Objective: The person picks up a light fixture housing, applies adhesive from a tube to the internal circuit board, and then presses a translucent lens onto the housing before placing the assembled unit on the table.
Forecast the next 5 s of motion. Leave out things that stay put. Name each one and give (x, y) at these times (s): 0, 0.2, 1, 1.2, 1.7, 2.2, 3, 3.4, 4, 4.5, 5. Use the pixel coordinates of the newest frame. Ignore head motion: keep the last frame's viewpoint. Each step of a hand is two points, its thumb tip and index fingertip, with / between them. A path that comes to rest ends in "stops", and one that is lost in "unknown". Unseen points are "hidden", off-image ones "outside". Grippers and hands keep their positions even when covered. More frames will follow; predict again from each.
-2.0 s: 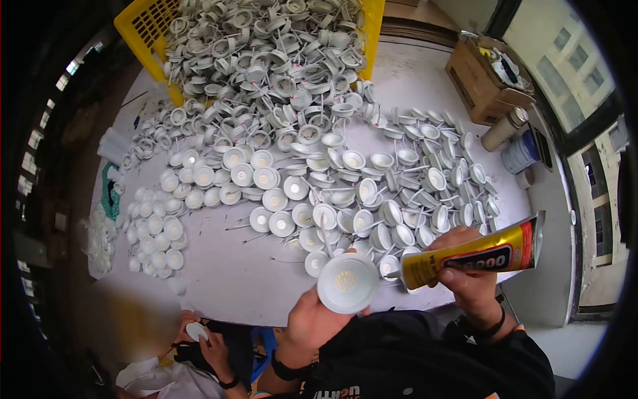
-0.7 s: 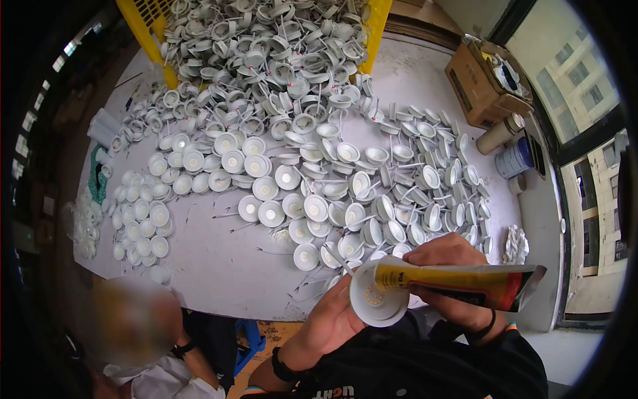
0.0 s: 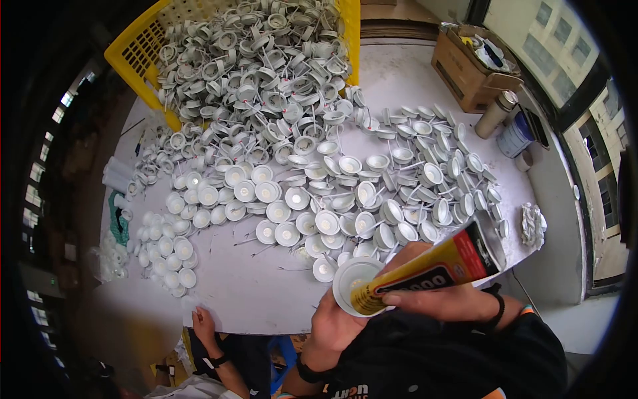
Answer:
yellow adhesive tube: (427, 271) (425, 258) (404, 234) (390, 215) (385, 199) (419, 225) (455, 266) (450, 271) (443, 285) (454, 282) (431, 261)
white round light housing: (360, 286) (364, 289) (270, 293) (270, 291) (270, 291) (270, 291) hidden hidden hidden hidden hidden
white round light housing: (201, 218) (201, 218) (201, 218) (201, 218) (202, 221) (234, 255) (376, 296) (377, 297) (378, 298) (366, 294) (365, 293)
left hand: (329, 289)/(361, 266) (328, 290)/(361, 266) (258, 283)/(258, 291) (215, 248)/(222, 251) (202, 224)/(208, 229) (233, 258)/(243, 243) (339, 292)/(374, 272) unknown
right hand: (387, 307)/(385, 287) (387, 276)/(387, 260) (378, 249)/(385, 232) (365, 230)/(375, 216) (364, 212)/(374, 200) (394, 240)/(400, 223) (416, 287)/(419, 263) (408, 286)/(413, 265) (405, 298)/(403, 275) (425, 311)/(418, 283) (395, 280)/(396, 262)

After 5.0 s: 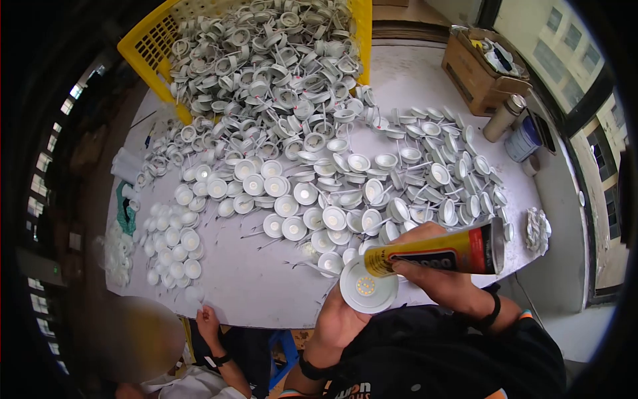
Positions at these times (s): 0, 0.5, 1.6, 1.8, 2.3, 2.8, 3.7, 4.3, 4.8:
yellow adhesive tube: (435, 253) (427, 246) (396, 185) (406, 190) (453, 229) (451, 247) (443, 263) (439, 270) (435, 242)
white round light housing: (369, 284) (281, 290) (258, 279) (258, 279) (258, 279) (258, 279) hidden hidden hidden
white round light housing: (216, 188) (216, 188) (209, 187) (198, 190) (304, 248) (362, 276) (370, 280) (361, 279) (303, 283)
left hand: (334, 280)/(360, 258) (268, 281)/(281, 283) (211, 193)/(210, 199) (207, 195)/(212, 189) (289, 256)/(323, 237) (340, 279)/(374, 259) (346, 283)/(380, 262) (333, 279)/(363, 256) (303, 273)/(332, 255)
right hand: (399, 271)/(400, 253) (402, 261)/(406, 241) (376, 193)/(387, 184) (381, 201)/(390, 191) (422, 248)/(427, 227) (408, 268)/(416, 241) (405, 277)/(403, 252) (397, 303)/(393, 287) (402, 265)/(406, 244)

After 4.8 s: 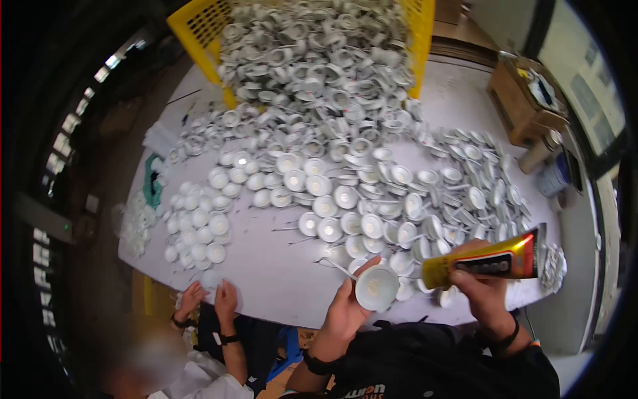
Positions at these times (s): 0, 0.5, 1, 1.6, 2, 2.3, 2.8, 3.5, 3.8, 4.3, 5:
yellow adhesive tube: (482, 262) (468, 242) (458, 213) (475, 220) (494, 246) (499, 263) (492, 267) (492, 297) (490, 277) (480, 259) (454, 233)
white round light housing: (377, 287) (273, 279) (268, 307) (268, 307) (268, 307) (268, 307) hidden hidden hidden hidden hidden
white round light housing: (294, 181) (294, 181) (294, 181) (285, 189) (382, 266) (420, 286) (422, 291) (418, 291) (411, 289) (385, 283) (286, 276)
left hand: (347, 276)/(374, 262) (290, 273)/(287, 278) (283, 184)/(285, 191) (284, 191)/(290, 188) (356, 260)/(383, 242) (394, 277)/(424, 264) (392, 282)/(420, 269) (388, 283)/(416, 270) (380, 278)/(408, 263) (357, 275)/(383, 260) (271, 262)/(262, 263)
right hand: (452, 280)/(457, 261) (446, 253)/(451, 239) (437, 221)/(443, 211) (454, 228)/(458, 217) (472, 260)/(474, 243) (464, 276)/(468, 256) (455, 279)/(461, 258) (460, 290)/(470, 269) (452, 305)/(453, 287) (446, 275)/(451, 254) (431, 243)/(436, 231)

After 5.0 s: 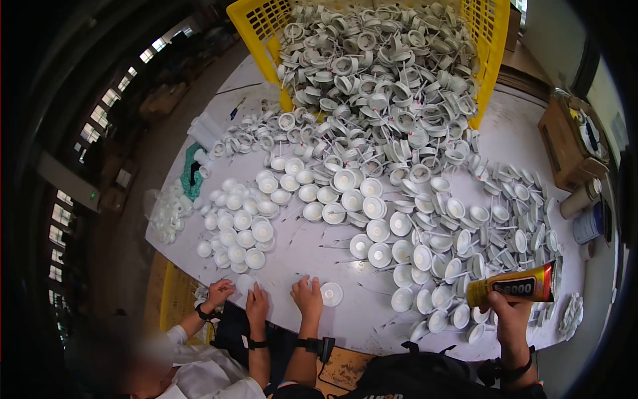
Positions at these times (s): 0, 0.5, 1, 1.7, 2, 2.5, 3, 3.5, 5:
yellow adhesive tube: (511, 287) (510, 262) (533, 286) (550, 321) (547, 322) (550, 334) (559, 328) (555, 330) (543, 321)
white round light housing: (313, 210) (312, 211) (347, 255) (484, 333) (487, 334) (494, 331) (502, 332) (501, 334) (486, 334)
left hand: (315, 279)/(305, 278) (314, 210)/(317, 220) (347, 255)/(356, 241) (462, 322)/(483, 312) (466, 325)/(485, 312) (475, 324)/(493, 315) (483, 324)/(501, 314) (479, 325)/(501, 314) (469, 323)/(493, 313)
right hand: (491, 295)/(495, 283) (493, 266)/(497, 259) (516, 293)/(517, 281) (522, 329)/(532, 312) (519, 329)/(528, 314) (526, 339)/(538, 318) (535, 330)/(545, 317) (530, 333)/(543, 313) (522, 344)/(519, 327)

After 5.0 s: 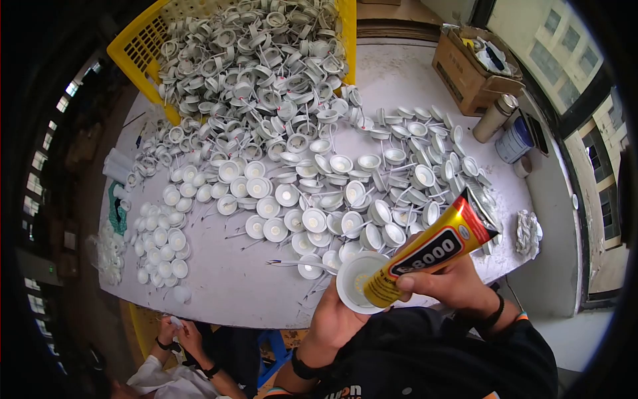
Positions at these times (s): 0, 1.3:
yellow adhesive tube: (429, 254) (390, 227)
white round light housing: (365, 282) (248, 277)
left hand: (332, 273)/(370, 256) (226, 273)/(223, 280)
right hand: (400, 289)/(393, 268) (362, 241)/(371, 225)

